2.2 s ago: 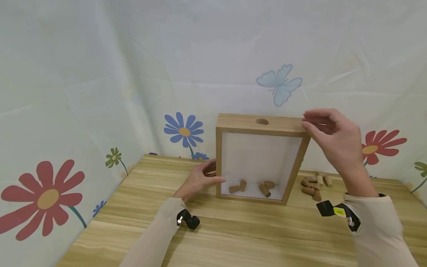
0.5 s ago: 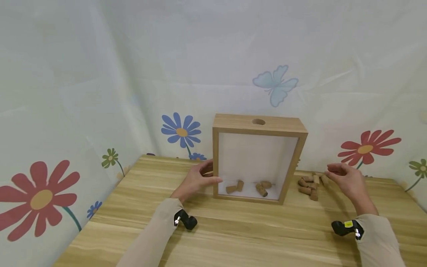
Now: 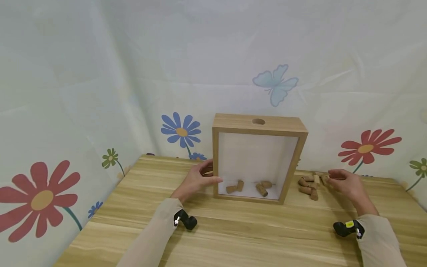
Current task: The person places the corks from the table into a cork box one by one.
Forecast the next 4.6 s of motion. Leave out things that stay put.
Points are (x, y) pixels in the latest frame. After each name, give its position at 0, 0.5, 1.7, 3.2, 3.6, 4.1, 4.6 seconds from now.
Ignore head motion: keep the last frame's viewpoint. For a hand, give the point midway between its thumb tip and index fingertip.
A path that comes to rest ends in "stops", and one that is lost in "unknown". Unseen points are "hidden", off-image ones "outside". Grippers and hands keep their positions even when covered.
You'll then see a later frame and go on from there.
light tan cork: (325, 179) (325, 180) (329, 165) (287, 112) (266, 114) (258, 116) (252, 134)
right hand: (321, 174) (319, 176) (323, 162) (283, 112) (261, 114) (254, 117) (254, 118)

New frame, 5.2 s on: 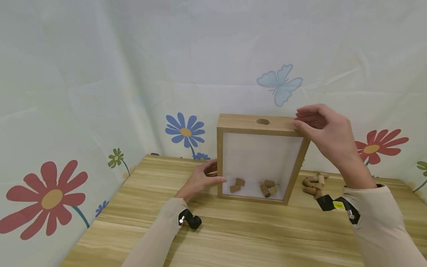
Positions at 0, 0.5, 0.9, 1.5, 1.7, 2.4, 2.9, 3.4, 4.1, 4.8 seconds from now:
pale beige cork: (321, 179) (321, 179) (321, 179) (321, 179) (321, 179) (321, 179) (320, 179) (321, 179) (325, 180) (326, 167)
brown cork: (318, 185) (318, 185) (318, 185) (318, 185) (318, 185) (318, 185) (318, 185) (319, 187) (323, 192) (329, 191)
right hand: (290, 119) (316, 132) (317, 148) (318, 161) (318, 165) (315, 175) (314, 175) (315, 176) (321, 177) (320, 163)

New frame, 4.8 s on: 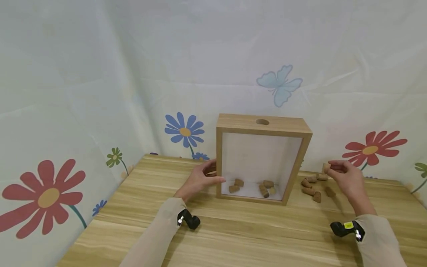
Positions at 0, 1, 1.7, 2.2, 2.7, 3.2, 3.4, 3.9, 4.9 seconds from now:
pale beige cork: (326, 168) (318, 117) (278, 115) (266, 116) (264, 117) (229, 182) stops
right hand: (319, 164) (312, 117) (273, 115) (261, 117) (261, 119) (275, 119) (289, 118) (315, 133) (324, 168)

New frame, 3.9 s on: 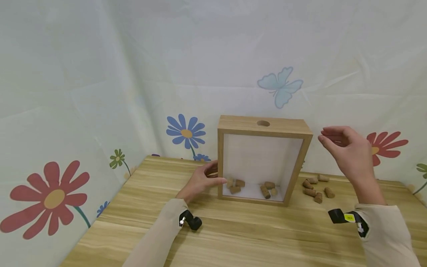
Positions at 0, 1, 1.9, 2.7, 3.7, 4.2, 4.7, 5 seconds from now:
brown cork: (329, 193) (329, 193) (329, 193) (331, 192) (332, 163) (331, 144) (323, 124) (312, 117)
right hand: (315, 134) (325, 169) (323, 185) (323, 187) (324, 162) (324, 144) (316, 126) (306, 119)

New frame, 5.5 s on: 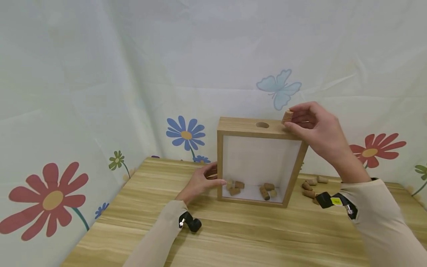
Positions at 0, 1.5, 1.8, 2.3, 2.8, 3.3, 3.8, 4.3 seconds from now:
brown cork: (288, 118) (246, 192) stops
right hand: (282, 119) (263, 123) (277, 124) (314, 129) (323, 150) (321, 163) (326, 173) (323, 178)

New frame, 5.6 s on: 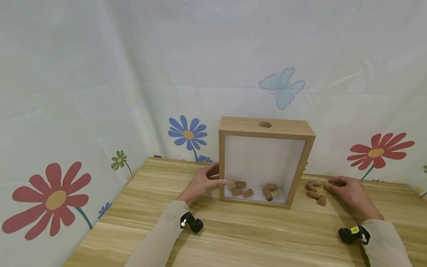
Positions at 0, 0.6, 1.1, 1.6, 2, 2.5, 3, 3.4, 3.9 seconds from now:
tan cork: (328, 185) (332, 184) (337, 165) (335, 139) (327, 127) (306, 119) (283, 121) (275, 119) (265, 120)
right hand: (320, 182) (325, 179) (330, 160) (330, 138) (323, 126) (302, 117) (280, 118) (272, 117) (261, 118)

